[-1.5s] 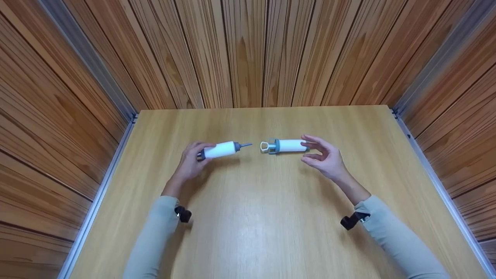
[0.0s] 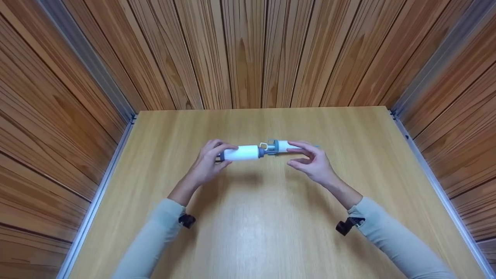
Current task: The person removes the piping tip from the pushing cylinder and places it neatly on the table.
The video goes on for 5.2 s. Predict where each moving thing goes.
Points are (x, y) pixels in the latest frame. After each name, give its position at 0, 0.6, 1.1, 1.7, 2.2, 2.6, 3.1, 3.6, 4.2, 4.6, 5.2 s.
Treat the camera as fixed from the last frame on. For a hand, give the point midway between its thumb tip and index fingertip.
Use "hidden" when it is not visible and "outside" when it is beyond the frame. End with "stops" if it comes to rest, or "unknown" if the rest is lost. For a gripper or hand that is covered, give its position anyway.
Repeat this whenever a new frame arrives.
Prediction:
white piping cylinder with gray collar: (238, 153) (249, 152) (256, 156) (257, 158) (256, 158) (258, 157) (257, 160) stops
gray piping tip: (265, 152) (278, 151) (283, 157) (284, 158) (284, 157) (287, 157) (286, 159) stops
left hand: (239, 156) (249, 154) (255, 159) (256, 159) (253, 161) (254, 160) (254, 164) stops
right hand: (293, 154) (287, 153) (283, 156) (282, 158) (282, 158) (285, 157) (285, 159) (285, 162) (284, 165) (285, 160) (285, 160)

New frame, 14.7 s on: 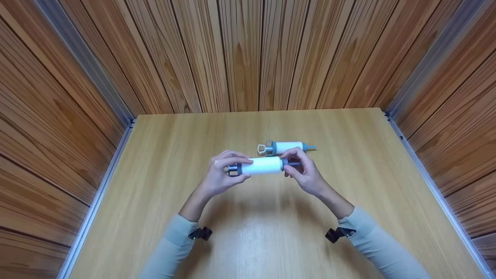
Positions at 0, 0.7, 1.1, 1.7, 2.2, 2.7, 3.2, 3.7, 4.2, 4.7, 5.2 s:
white piping cylinder with gray collar: (257, 166) (255, 164) (255, 165) (255, 164) (252, 165) (248, 159) (241, 151) (233, 138) (228, 140) (218, 150) (213, 159)
left hand: (255, 169) (255, 169) (254, 169) (254, 170) (253, 170) (250, 169) (239, 168) (229, 159) (222, 155) (216, 160) (211, 167)

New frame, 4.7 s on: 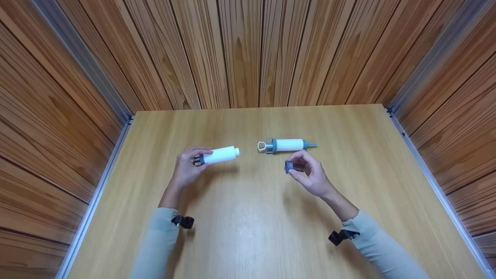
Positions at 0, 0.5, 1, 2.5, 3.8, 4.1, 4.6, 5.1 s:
white piping cylinder with gray collar: (217, 156) (212, 163) (208, 166) (206, 170) stops
gray piping tip: (291, 167) (292, 167) (291, 167) (294, 163) (285, 158) (281, 158) (274, 157) (270, 159)
left hand: (215, 158) (210, 164) (206, 168) (207, 163) (235, 150) (244, 151) (256, 154) (264, 157)
right hand: (293, 166) (293, 167) (292, 167) (296, 162) (287, 159) (282, 159) (275, 157) (271, 159)

